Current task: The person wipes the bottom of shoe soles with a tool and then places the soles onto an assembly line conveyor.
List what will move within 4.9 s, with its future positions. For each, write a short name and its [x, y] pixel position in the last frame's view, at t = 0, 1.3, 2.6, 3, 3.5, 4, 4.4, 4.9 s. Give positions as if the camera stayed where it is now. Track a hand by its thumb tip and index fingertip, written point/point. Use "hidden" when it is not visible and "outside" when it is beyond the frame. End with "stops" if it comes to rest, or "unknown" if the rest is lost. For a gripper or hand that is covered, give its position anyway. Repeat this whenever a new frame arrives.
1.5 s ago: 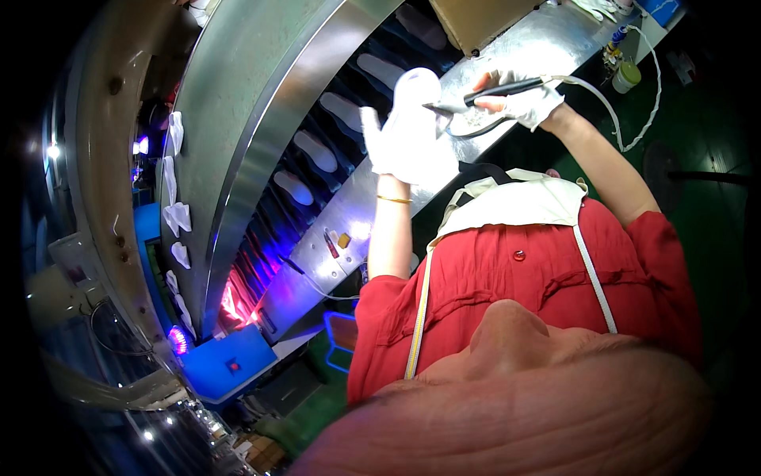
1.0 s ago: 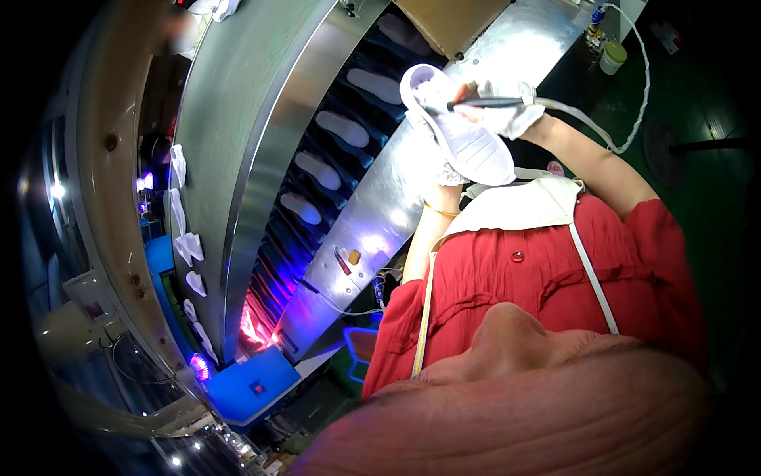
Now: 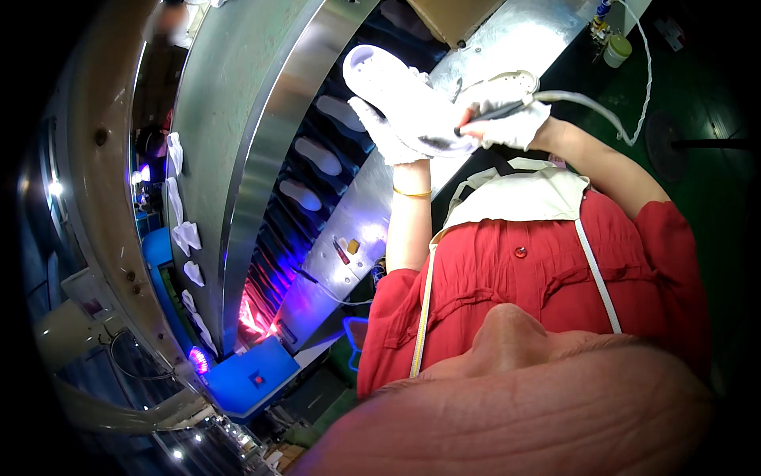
black glue brush with hose: [487, 117] [486, 121] [476, 93] [490, 85] [477, 92] [459, 111] [446, 23] [454, 74]
white shoe sole: [407, 101] [386, 76] [443, 100] [446, 105] [416, 70] [410, 83] [429, 89] [415, 83]
left hand: [351, 103]/[381, 66] [344, 102]/[386, 60] [420, 66]/[442, 73] [429, 68]/[448, 76] [382, 83]/[415, 60] [376, 103]/[404, 78] [388, 100]/[422, 77] [381, 96]/[406, 72]
right hand: [463, 131]/[461, 126] [468, 142]/[464, 133] [475, 123]/[465, 121] [488, 108]/[478, 106] [452, 109]/[455, 103] [445, 125]/[442, 114] [435, 39]/[435, 36] [466, 77]/[459, 79]

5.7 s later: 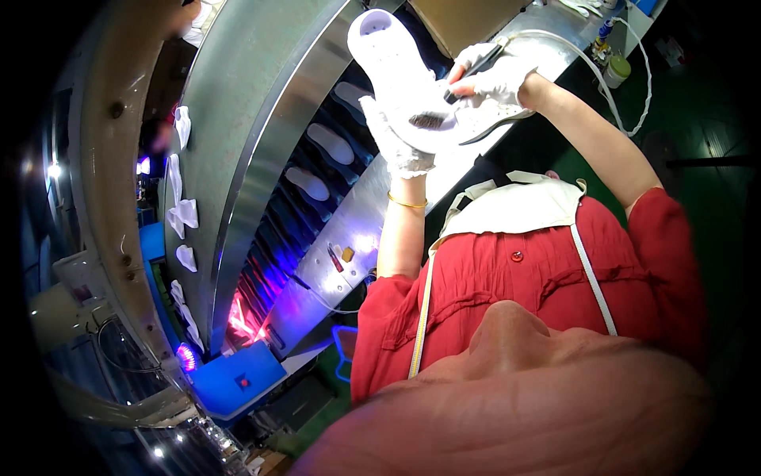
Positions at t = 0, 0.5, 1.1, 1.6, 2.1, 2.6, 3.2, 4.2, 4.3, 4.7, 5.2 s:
black glue brush with hose: [471, 73] [487, 60] [499, 110] stops
white shoe sole: [402, 81] [300, 0] hidden hidden hidden hidden hidden hidden hidden hidden hidden
white shoe sole: [185, 256] [185, 256] [185, 256] [185, 256] [170, 283] [174, 269] [169, 180] [197, 171] [197, 171] [197, 171] [193, 165]
white shoe sole: [188, 213] [188, 213] [188, 213] [188, 213] [188, 213] [188, 213] [188, 213] [231, 96] [223, 102] [210, 98] [209, 96]
left hand: [358, 104]/[394, 71] [295, 10]/[285, 9] [232, 188]/[223, 178] [221, 219]/[203, 216] [195, 256]/[183, 251] [206, 213]/[206, 183] [215, 155]/[212, 134] [254, 100]/[246, 96] [246, 111]/[239, 108] [244, 118]/[227, 108] [221, 129]/[205, 119]
right hand: [449, 94]/[451, 89] [493, 59]/[492, 55] [506, 103]/[503, 99] [474, 72]/[482, 70] [288, 33]/[298, 24] [289, 32]/[298, 28] [280, 40]/[291, 33] [519, 103]/[518, 105] [511, 102]/[509, 103] [492, 113]/[500, 107] [522, 133]/[522, 129]

